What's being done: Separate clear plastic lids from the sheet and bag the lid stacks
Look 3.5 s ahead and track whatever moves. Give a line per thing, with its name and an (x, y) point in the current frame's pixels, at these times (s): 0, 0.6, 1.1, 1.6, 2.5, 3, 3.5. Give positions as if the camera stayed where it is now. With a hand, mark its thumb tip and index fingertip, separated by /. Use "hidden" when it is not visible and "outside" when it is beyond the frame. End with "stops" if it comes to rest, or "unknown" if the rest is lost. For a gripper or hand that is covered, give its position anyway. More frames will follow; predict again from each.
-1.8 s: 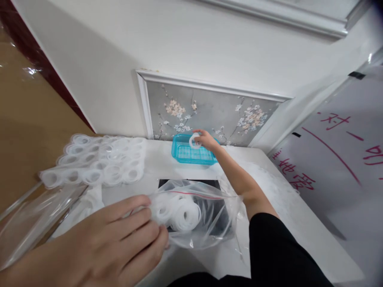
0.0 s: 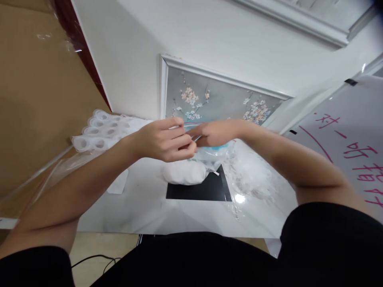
clear zip bag with red seal: (189, 162) (197, 165) (200, 149) (205, 156) (256, 123) (251, 124) (246, 126)
thin white pick tool: (214, 171) (214, 171) (214, 171) (214, 171) (220, 163) (215, 163) (208, 168)
left hand: (193, 146)/(182, 152) (181, 152)/(173, 129) (180, 107)/(178, 114) unknown
right hand: (198, 141)/(196, 133) (225, 147)/(223, 148) (231, 113)/(225, 116) (215, 135)/(214, 124) (221, 172)/(223, 176) (223, 170)/(222, 172) (218, 177)/(219, 170)

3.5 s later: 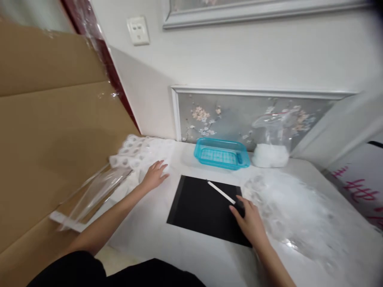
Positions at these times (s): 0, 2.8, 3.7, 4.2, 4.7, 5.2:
thin white pick tool: (221, 192) (220, 181) (226, 213) (231, 217) (236, 221) (237, 228)
clear plastic sheet of round lids: (141, 154) (172, 157) (197, 205) (197, 205) (198, 205) (200, 201)
left hand: (170, 175)/(171, 168) (168, 107)/(163, 113) (186, 194)/(182, 197) unknown
right hand: (233, 206)/(236, 196) (204, 179)/(206, 186) (213, 213)/(218, 217) unknown

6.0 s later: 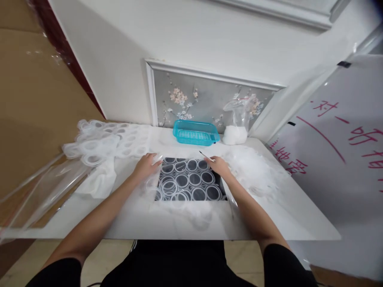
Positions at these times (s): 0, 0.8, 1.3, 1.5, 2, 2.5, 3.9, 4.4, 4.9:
thin white pick tool: (206, 156) (212, 155) (220, 179) (219, 183) (216, 179) (215, 158) (203, 172) (190, 158) (177, 166)
left hand: (161, 163)/(157, 157) (174, 157)/(174, 148) (177, 183)/(175, 173) (171, 193)/(169, 187) (167, 172)/(165, 166) (169, 164)/(163, 165) (166, 184)/(166, 166) (169, 188)/(166, 165) (168, 188)/(165, 164)
right hand: (204, 160)/(208, 163) (212, 160)/(217, 153) (217, 180)/(219, 184) (217, 184)/(219, 184) (217, 180)/(223, 175) (217, 164)/(218, 164) (199, 170)/(197, 173) (179, 167)/(180, 169) (166, 174)/(167, 175)

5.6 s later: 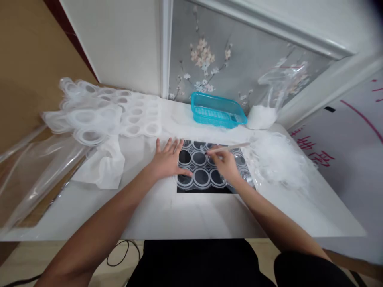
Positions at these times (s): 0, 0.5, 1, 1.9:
thin white pick tool: (229, 148) (224, 156) (257, 133) (215, 167)
left hand: (193, 171)/(183, 139) (200, 169)/(194, 148) (201, 171)/(195, 145) (214, 170)/(209, 146)
right hand: (212, 148)/(209, 150) (204, 162)/(201, 163) (233, 136)/(227, 137) (217, 160)/(211, 160)

